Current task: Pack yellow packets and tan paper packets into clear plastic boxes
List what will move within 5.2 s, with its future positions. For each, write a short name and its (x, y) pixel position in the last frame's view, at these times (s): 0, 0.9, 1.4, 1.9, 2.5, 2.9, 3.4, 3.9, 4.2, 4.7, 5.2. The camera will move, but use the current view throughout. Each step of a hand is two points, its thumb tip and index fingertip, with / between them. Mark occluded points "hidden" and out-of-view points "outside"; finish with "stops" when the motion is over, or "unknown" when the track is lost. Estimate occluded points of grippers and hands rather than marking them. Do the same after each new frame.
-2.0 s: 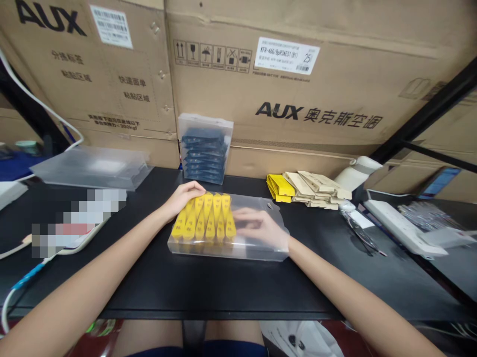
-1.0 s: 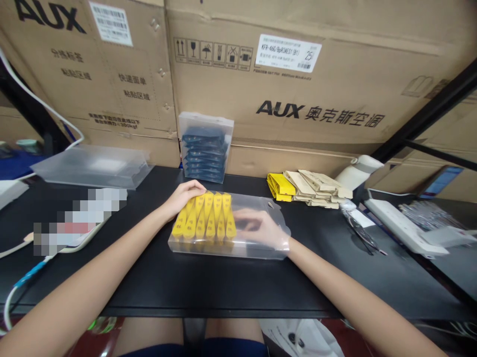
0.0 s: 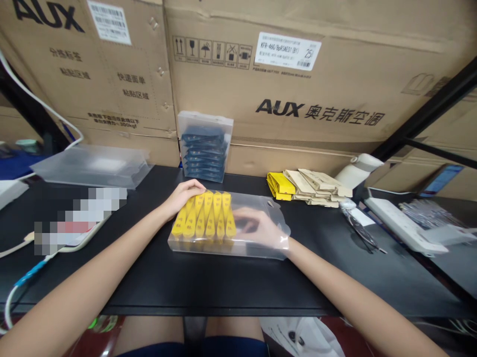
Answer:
clear plastic box: (228, 226) (229, 233) (229, 234) (228, 234) (226, 238) (228, 235) (228, 229) (228, 226) (228, 226) (229, 225) (229, 222)
yellow packet: (230, 220) (227, 228) (226, 232) (225, 232) (222, 233) (226, 230) (227, 224) (228, 222) stops
right hand: (234, 238)/(227, 218) (226, 248)/(220, 248) (227, 255)/(224, 253) (227, 252)/(226, 253) (235, 264)/(226, 250) (234, 251)/(236, 244) (234, 236)/(231, 221) (237, 229)/(228, 220) (239, 226)/(232, 222) (246, 216)/(242, 211) (264, 206)/(260, 210)

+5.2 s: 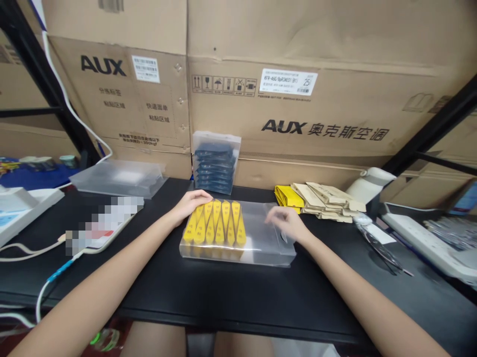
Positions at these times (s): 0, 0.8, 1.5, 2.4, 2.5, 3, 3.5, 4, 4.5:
yellow packet: (290, 195) (289, 196) (287, 196) (294, 184) (288, 189) (280, 196) (284, 198) (292, 193) (300, 212)
right hand: (271, 219)/(268, 223) (288, 204)/(280, 197) (292, 210)/(284, 198) (302, 196)/(306, 184) (301, 194)/(302, 185) (291, 196)/(293, 192) (295, 195)/(297, 188) (305, 193)/(309, 191) (310, 195)/(306, 193)

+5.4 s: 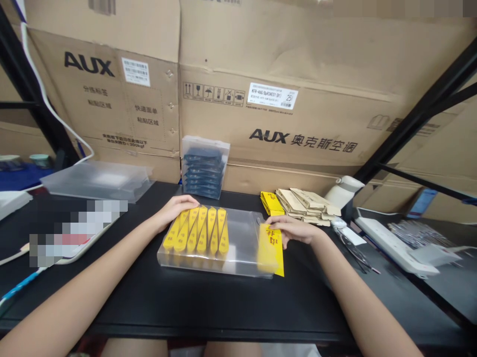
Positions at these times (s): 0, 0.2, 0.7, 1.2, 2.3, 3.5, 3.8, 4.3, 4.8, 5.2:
yellow packet: (271, 249) (267, 251) (260, 248) (249, 247) (235, 236) (228, 228) (227, 227) (227, 227) (229, 225) (230, 221)
right hand: (268, 228)/(265, 228) (263, 226)/(261, 231) (264, 232)/(255, 234) (258, 246)/(252, 245) (245, 231)/(241, 232) (244, 237)/(232, 231) (244, 238)/(230, 228) (245, 240)/(230, 228) (247, 237)/(233, 230) (260, 216)/(255, 218)

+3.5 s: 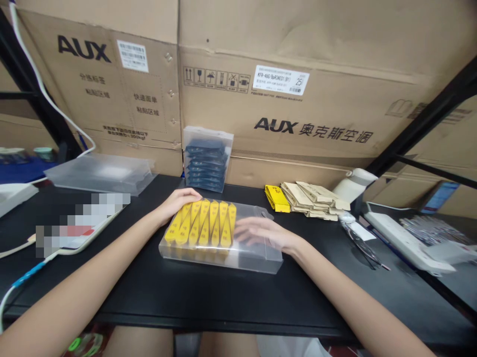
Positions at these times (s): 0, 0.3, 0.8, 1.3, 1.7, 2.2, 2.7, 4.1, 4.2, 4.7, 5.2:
yellow packet: (278, 196) (278, 196) (278, 196) (278, 196) (278, 196) (276, 195) (276, 195) (283, 187) (292, 197) (282, 215) (281, 221)
right hand: (248, 231)/(235, 225) (248, 232)/(234, 222) (248, 234)/(234, 222) (250, 231)/(236, 223) (264, 210)/(260, 212) (279, 206)/(277, 194) (278, 205)/(277, 197) (290, 192)/(294, 193) (297, 190)/(299, 189) (286, 198)/(288, 201) (285, 203)/(284, 201)

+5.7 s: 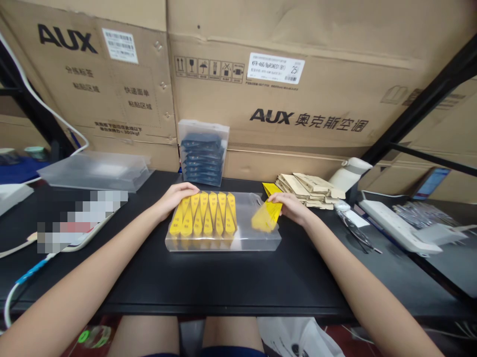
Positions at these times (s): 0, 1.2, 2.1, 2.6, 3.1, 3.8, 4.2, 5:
yellow packet: (267, 215) (244, 223) (237, 223) (234, 224) (236, 223) (243, 222) stops
right hand: (272, 202)/(269, 202) (255, 210)/(251, 211) (244, 234)/(238, 212) (242, 237)/(234, 211) (244, 236)/(235, 212) (274, 197)/(272, 190) (266, 200)/(269, 191) (275, 194)/(271, 190)

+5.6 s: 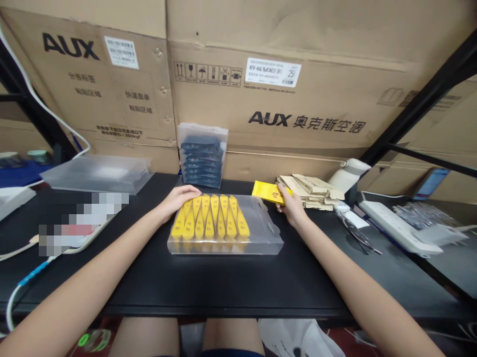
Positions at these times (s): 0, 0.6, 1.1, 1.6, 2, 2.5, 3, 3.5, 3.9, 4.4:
yellow packet: (271, 193) (287, 196) (282, 221) (282, 225) (290, 228) (270, 222) (260, 215) (257, 223) (250, 218) (245, 212)
right hand: (277, 183)/(276, 192) (289, 185)/(291, 182) (272, 211)/(268, 209) (268, 221)/(265, 213) (281, 225)/(271, 220) (276, 225)/(266, 211) (269, 221)/(272, 215) (277, 244)/(255, 227) (268, 233)/(253, 221) (266, 231)/(250, 218)

